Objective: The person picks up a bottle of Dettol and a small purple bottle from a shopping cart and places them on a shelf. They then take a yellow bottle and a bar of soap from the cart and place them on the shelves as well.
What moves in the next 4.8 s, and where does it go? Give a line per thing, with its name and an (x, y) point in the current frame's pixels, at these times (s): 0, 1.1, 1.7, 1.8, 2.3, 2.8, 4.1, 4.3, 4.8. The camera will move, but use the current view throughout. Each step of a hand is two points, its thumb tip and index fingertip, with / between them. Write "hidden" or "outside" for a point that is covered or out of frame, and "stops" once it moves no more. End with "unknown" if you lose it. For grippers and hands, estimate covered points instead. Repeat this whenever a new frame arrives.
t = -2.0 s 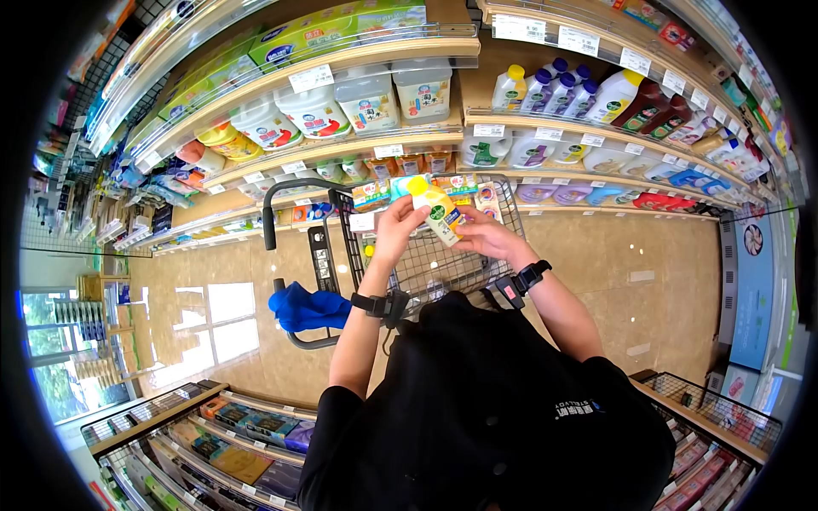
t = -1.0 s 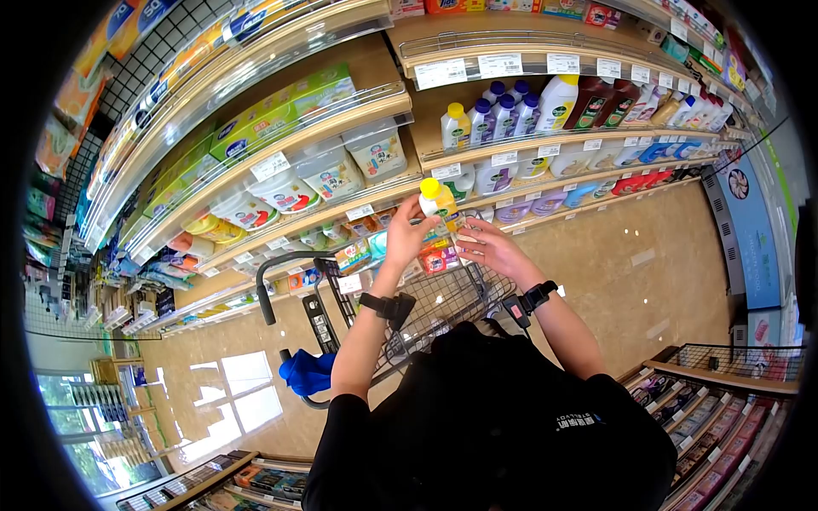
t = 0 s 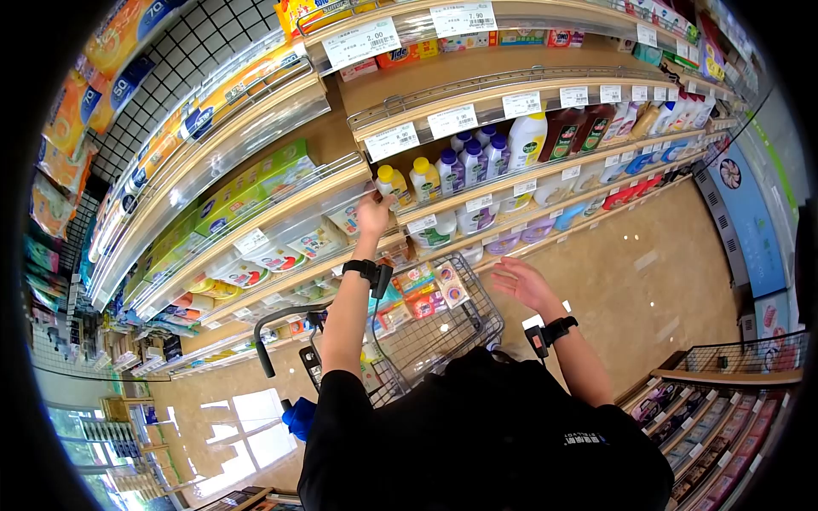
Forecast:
left hand: (390, 196)/(382, 186) (391, 186)/(376, 172) (389, 188)/(373, 178) (386, 196)/(375, 187) (373, 266)/(379, 264) (349, 342)/(353, 340) (368, 358)/(358, 353) (367, 359)/(359, 355) (374, 361)/(363, 358)
right hand: (510, 265)/(503, 259) (540, 266)/(530, 260) (537, 267)/(527, 262) (531, 267)/(522, 261) (499, 268)/(491, 267) (466, 288)/(460, 291) (475, 297)/(470, 300) (475, 298)/(469, 302) (461, 302)/(457, 306)

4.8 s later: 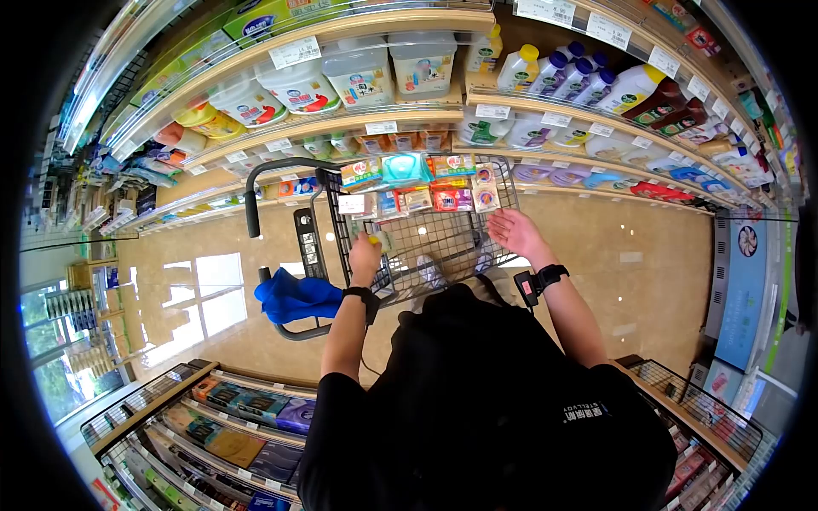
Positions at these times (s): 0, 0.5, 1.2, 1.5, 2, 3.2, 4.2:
small yellow Dettol bottle: (378, 243) (418, 215) (465, 214) (471, 213) (481, 176) (485, 64) (494, 65)
left hand: (378, 243)/(366, 237) (411, 217)/(395, 217) (467, 227)/(458, 198) (474, 234)/(475, 193) (485, 197)/(474, 164) (492, 71)/(470, 47) (504, 63)/(477, 45)
right hand: (505, 210)/(498, 212) (473, 199)/(464, 203) (481, 200)/(464, 204) (485, 200)/(466, 206) (516, 191)/(494, 198) (585, 205)/(566, 203) (581, 201)/(562, 200)

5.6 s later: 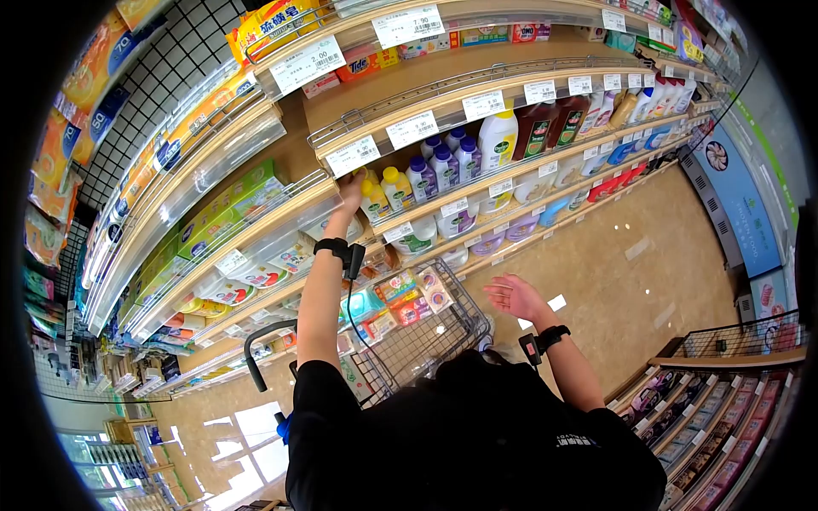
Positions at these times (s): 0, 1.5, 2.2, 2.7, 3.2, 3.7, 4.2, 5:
cream soap box with round rooster logo: (437, 298) (437, 298) (437, 298) (437, 298) (437, 298) (436, 292) (440, 297) (464, 281)
left hand: (362, 169)/(355, 167) (334, 366)/(346, 363) (410, 344)/(414, 345) (430, 332)/(428, 337) (437, 305)/(429, 314) (452, 292)/(426, 306) (453, 297)/(427, 305) (470, 285)/(456, 274)
right hand: (507, 275)/(492, 281) (486, 300)/(475, 305) (571, 298)/(560, 301) (578, 302)/(569, 305) (556, 302)/(549, 307) (553, 301)/(544, 306) (555, 294)/(546, 299) (488, 273)/(481, 278)

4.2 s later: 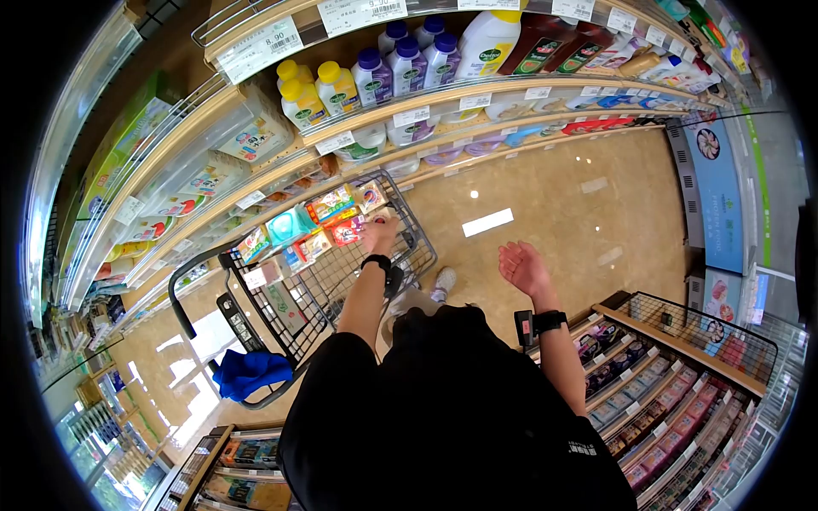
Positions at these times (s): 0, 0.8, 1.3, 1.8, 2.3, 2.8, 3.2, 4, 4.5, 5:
cream soap box with round rooster logo: (382, 218) (413, 218) (463, 217) (547, 234) (615, 240) (637, 200) (651, 149) (676, 94) (702, 48) (674, 6)
left hand: (397, 221)/(366, 226) (421, 225)/(403, 206) (446, 227)/(443, 201) (531, 241)/(524, 217) (609, 250)/(597, 224) (633, 202)/(619, 188) (652, 152)/(635, 142) (684, 95)/(672, 98) (714, 53)/(703, 55) (687, 13)/(673, 5)
right hand: (520, 242)/(508, 245) (446, 215)/(435, 214) (476, 222)/(466, 208) (566, 245)/(547, 226) (632, 250)/(615, 233) (655, 207)/(636, 197) (669, 155)/(651, 147) (696, 104)/(678, 91) (711, 104)/(691, 88) (708, 113)/(694, 99)

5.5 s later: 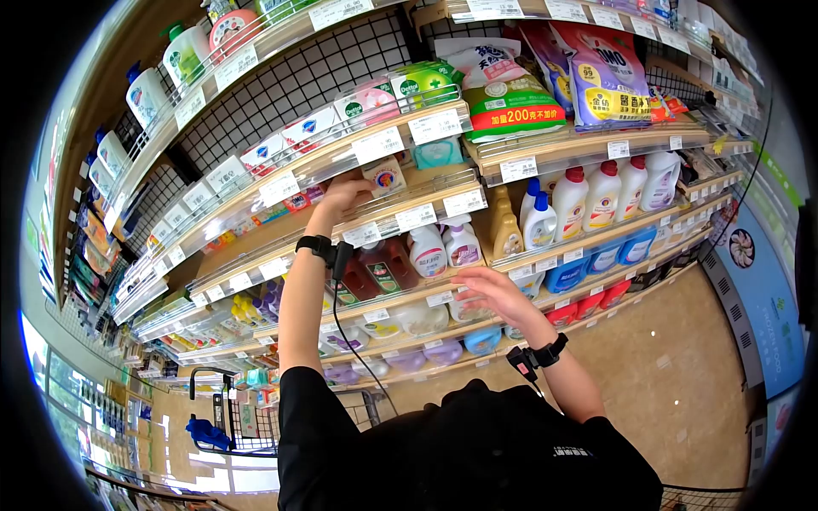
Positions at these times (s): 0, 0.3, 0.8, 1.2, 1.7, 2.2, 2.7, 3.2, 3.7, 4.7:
cream soap box with round rooster logo: (385, 178) (394, 173) stops
left hand: (374, 183)/(375, 177) (386, 177)/(387, 176) (392, 173)/(392, 171) (395, 171)/(394, 167) (394, 170)/(391, 166) (355, 179)/(355, 174) (333, 275)/(334, 269) (256, 415)/(258, 408) (248, 498)/(250, 493) (213, 453)/(216, 452)
right hand: (472, 279)/(460, 273) (486, 280)/(473, 274) (491, 278)/(479, 274) (486, 277)/(475, 274) (488, 278)/(478, 276) (482, 287)/(471, 287) (448, 303)/(439, 305) (362, 366)/(357, 369) (294, 433)/(292, 437) (262, 390)/(261, 393)

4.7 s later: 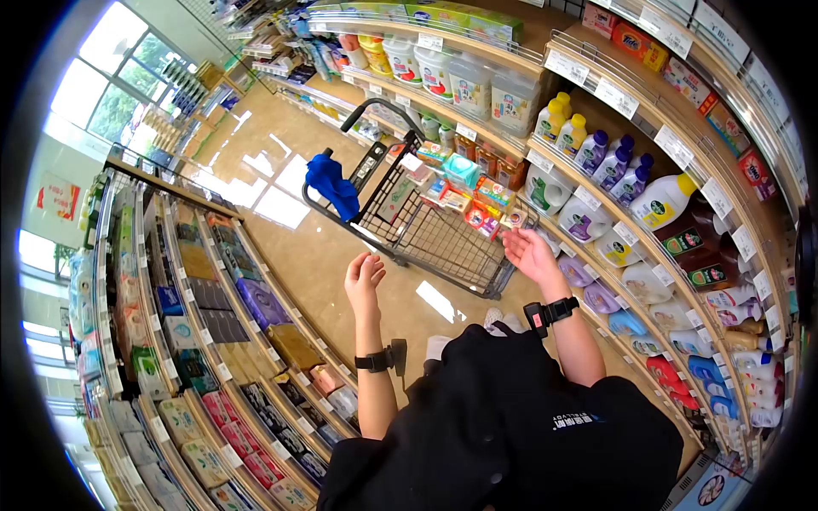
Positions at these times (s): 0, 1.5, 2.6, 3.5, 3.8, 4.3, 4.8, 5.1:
pink and white OMO soap bar: (410, 162) (409, 160) (419, 161) (494, 178) (531, 192) (564, 191) (575, 111) (579, 42)
left hand: (369, 258)/(370, 253) (417, 170)/(400, 153) (421, 172)/(413, 162) (485, 182)/(485, 170) (524, 201)/(520, 180) (545, 196)/(561, 176) (551, 116)/(565, 90) (563, 52)/(569, 32)
right hand: (523, 231)/(513, 230) (511, 250)/(506, 247) (519, 256)/(515, 253) (489, 194)/(509, 178) (517, 204)/(548, 190) (560, 210)/(576, 184) (574, 185)/(594, 166) (575, 198)/(589, 182)

